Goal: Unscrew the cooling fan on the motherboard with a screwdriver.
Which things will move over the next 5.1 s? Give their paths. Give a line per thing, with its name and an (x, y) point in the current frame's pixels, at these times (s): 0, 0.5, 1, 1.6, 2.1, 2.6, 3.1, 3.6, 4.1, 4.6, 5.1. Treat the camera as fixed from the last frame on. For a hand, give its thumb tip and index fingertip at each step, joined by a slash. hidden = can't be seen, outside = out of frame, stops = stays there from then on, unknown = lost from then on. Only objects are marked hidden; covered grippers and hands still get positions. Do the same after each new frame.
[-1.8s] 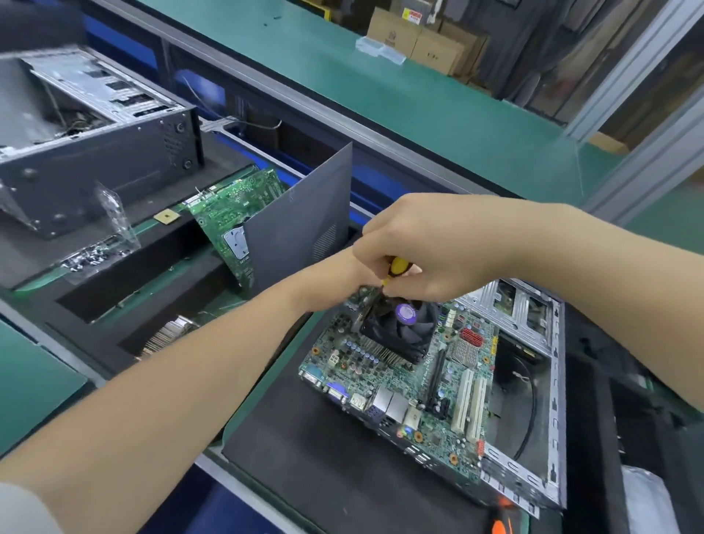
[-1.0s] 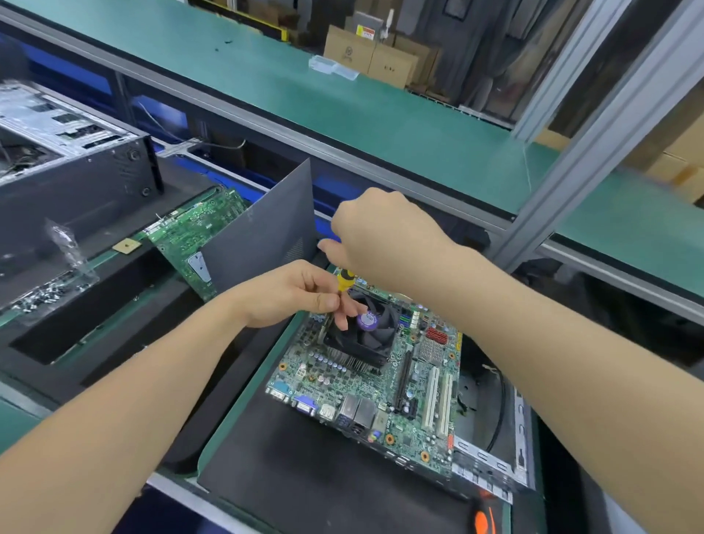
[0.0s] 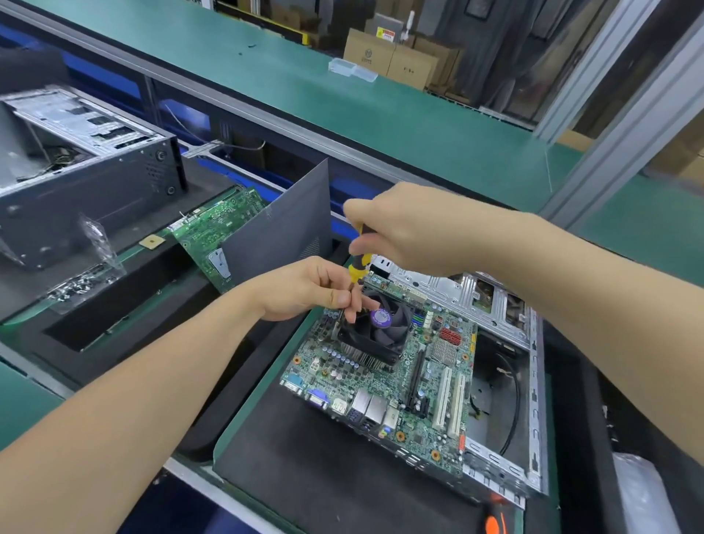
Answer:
left hand: (355, 299)/(355, 309) (354, 307)/(354, 317) (355, 308)/(356, 315) (362, 290)/(370, 312) (359, 287)/(360, 305) (348, 295)/(342, 301) (356, 294)/(345, 294) (350, 289)/(359, 284) (360, 298)/(364, 288) (349, 298)/(364, 303) (356, 308)/(341, 297)
right hand: (349, 243)/(376, 234) (351, 275)/(352, 259) (338, 266)/(368, 262) (370, 285)/(360, 275) (341, 226)/(371, 235) (344, 264)/(357, 258) (341, 221)/(382, 229) (344, 240)/(360, 241) (369, 264)/(359, 256) (341, 226)/(363, 231) (385, 260)/(376, 270)

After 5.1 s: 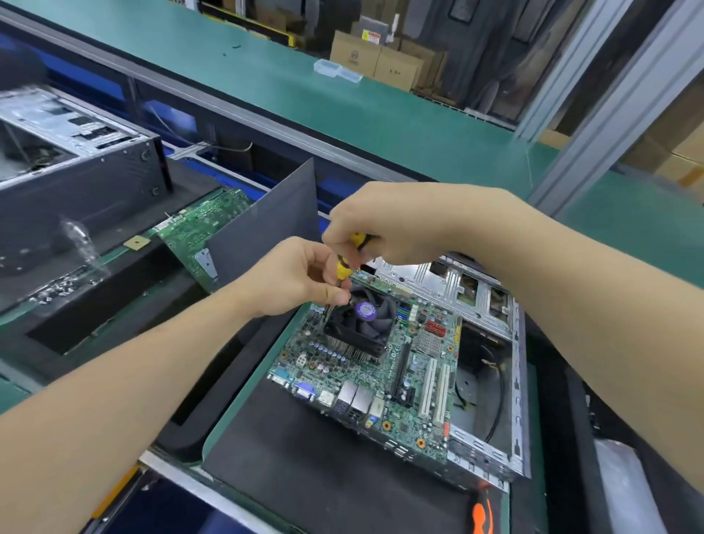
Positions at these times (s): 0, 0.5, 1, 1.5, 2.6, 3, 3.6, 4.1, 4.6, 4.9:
yellow and black screwdriver: (344, 268) (333, 271) (341, 270) (336, 269) (377, 218) (362, 233) (353, 243) stops
left hand: (341, 302)/(325, 292) (336, 282)/(361, 272) (346, 288)/(338, 284) (343, 285)/(350, 272) (317, 274)/(333, 261) (335, 285)/(341, 275) (335, 288)/(342, 278) (329, 283)/(340, 277) (337, 267)/(355, 253) (349, 264)/(359, 266)
right hand: (367, 253)/(357, 262) (326, 228)/(345, 232) (344, 265)/(342, 261) (311, 223)/(359, 235) (377, 193)/(386, 197) (358, 207)/(372, 213) (349, 218)/(361, 222) (347, 219)/(368, 220) (335, 211)/(358, 223) (337, 224)/(360, 225)

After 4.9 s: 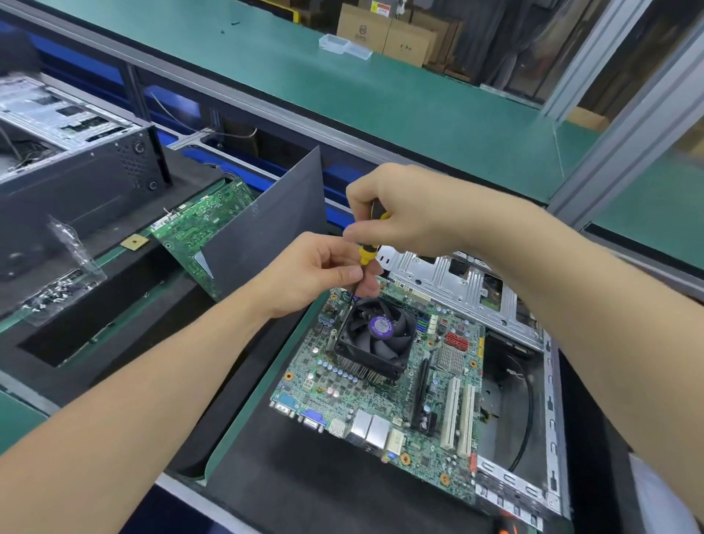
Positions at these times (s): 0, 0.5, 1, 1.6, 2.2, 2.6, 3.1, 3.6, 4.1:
left hand: (362, 273)/(374, 277) (362, 283)/(357, 277) (363, 256)/(386, 254) (393, 265)/(373, 246) (355, 280)/(378, 280) (355, 290)/(350, 288) (357, 289)/(338, 285) (374, 291)/(343, 284) (359, 274)/(379, 280)
right hand: (348, 230)/(375, 232) (364, 266)/(356, 255) (333, 188)/(355, 197) (364, 238)/(384, 229) (338, 208)/(386, 215) (355, 248)/(360, 244) (330, 215)/(367, 218) (378, 257)/(368, 254) (333, 216)/(368, 219)

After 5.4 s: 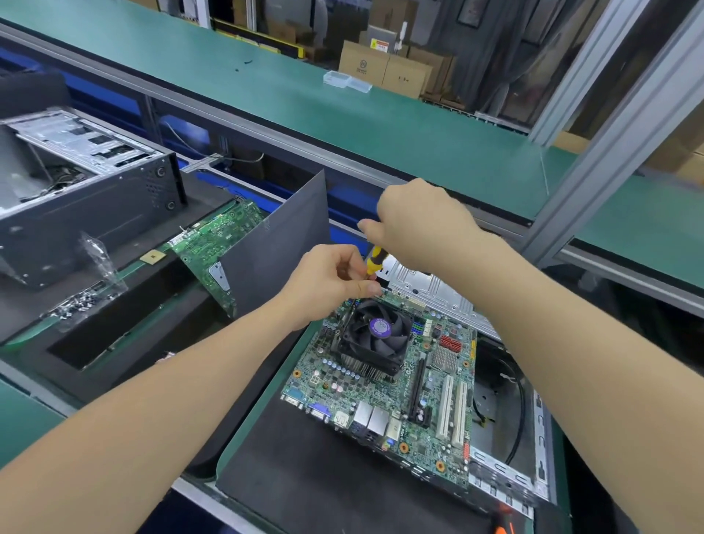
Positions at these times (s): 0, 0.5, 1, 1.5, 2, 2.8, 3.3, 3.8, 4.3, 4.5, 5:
yellow and black screwdriver: (374, 263) (370, 260) (368, 262) (371, 260) (441, 271) (449, 324) (443, 327) (447, 316) (433, 320) (435, 325) (444, 329)
left hand: (383, 288)/(360, 283) (375, 283)/(375, 270) (363, 279)/(382, 268) (378, 282)/(370, 267) (405, 299)/(397, 322) (412, 304)/(391, 310) (411, 317)/(386, 320) (394, 318)/(382, 323) (396, 313)/(390, 320) (397, 318)/(392, 325) (408, 310)/(385, 322)
right hand: (363, 216)/(400, 226) (375, 250)/(365, 246) (356, 232)/(384, 235) (370, 261)/(363, 254) (442, 250)/(443, 250) (448, 304)/(449, 309) (443, 311)/(441, 317) (427, 328)/(437, 325) (430, 332)/(421, 332) (404, 288)/(413, 288) (414, 291)/(467, 294)

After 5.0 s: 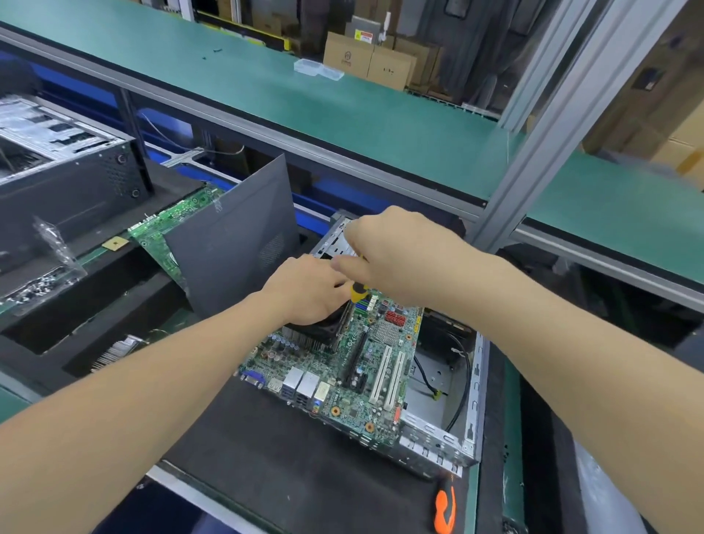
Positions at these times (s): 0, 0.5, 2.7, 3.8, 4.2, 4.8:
yellow and black screwdriver: (359, 291) (356, 292) (356, 293) (355, 275) (353, 286) (359, 290)
right hand: (331, 256)/(377, 256) (390, 265)/(385, 279) (346, 294)/(353, 289) (327, 278)/(358, 266) (333, 254)/(351, 249) (352, 254)/(358, 267)

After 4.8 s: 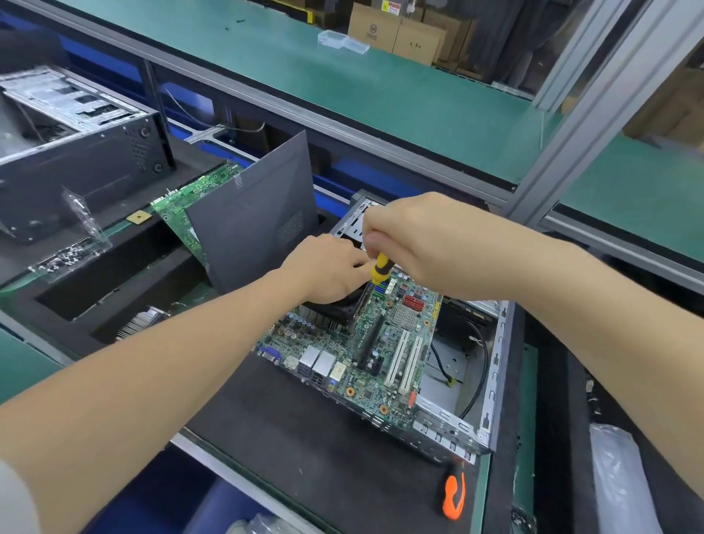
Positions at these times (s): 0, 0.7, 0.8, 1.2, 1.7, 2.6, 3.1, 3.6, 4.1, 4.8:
left hand: (375, 261)/(341, 272) (363, 272)/(374, 284) (365, 297)/(391, 303) (382, 304)/(387, 306) (379, 314)/(378, 310) (382, 312)/(378, 311) (381, 309)/(379, 311) (383, 306)/(376, 311) (381, 307)/(378, 309) (380, 308)/(377, 304)
right hand: (375, 233)/(380, 248) (367, 248)/(370, 249) (372, 245)/(375, 247) (369, 210)/(422, 227) (401, 252)/(386, 265) (395, 254)/(398, 253) (369, 213)/(433, 234) (435, 241)/(420, 270) (377, 237)/(412, 245) (390, 269)/(380, 259)

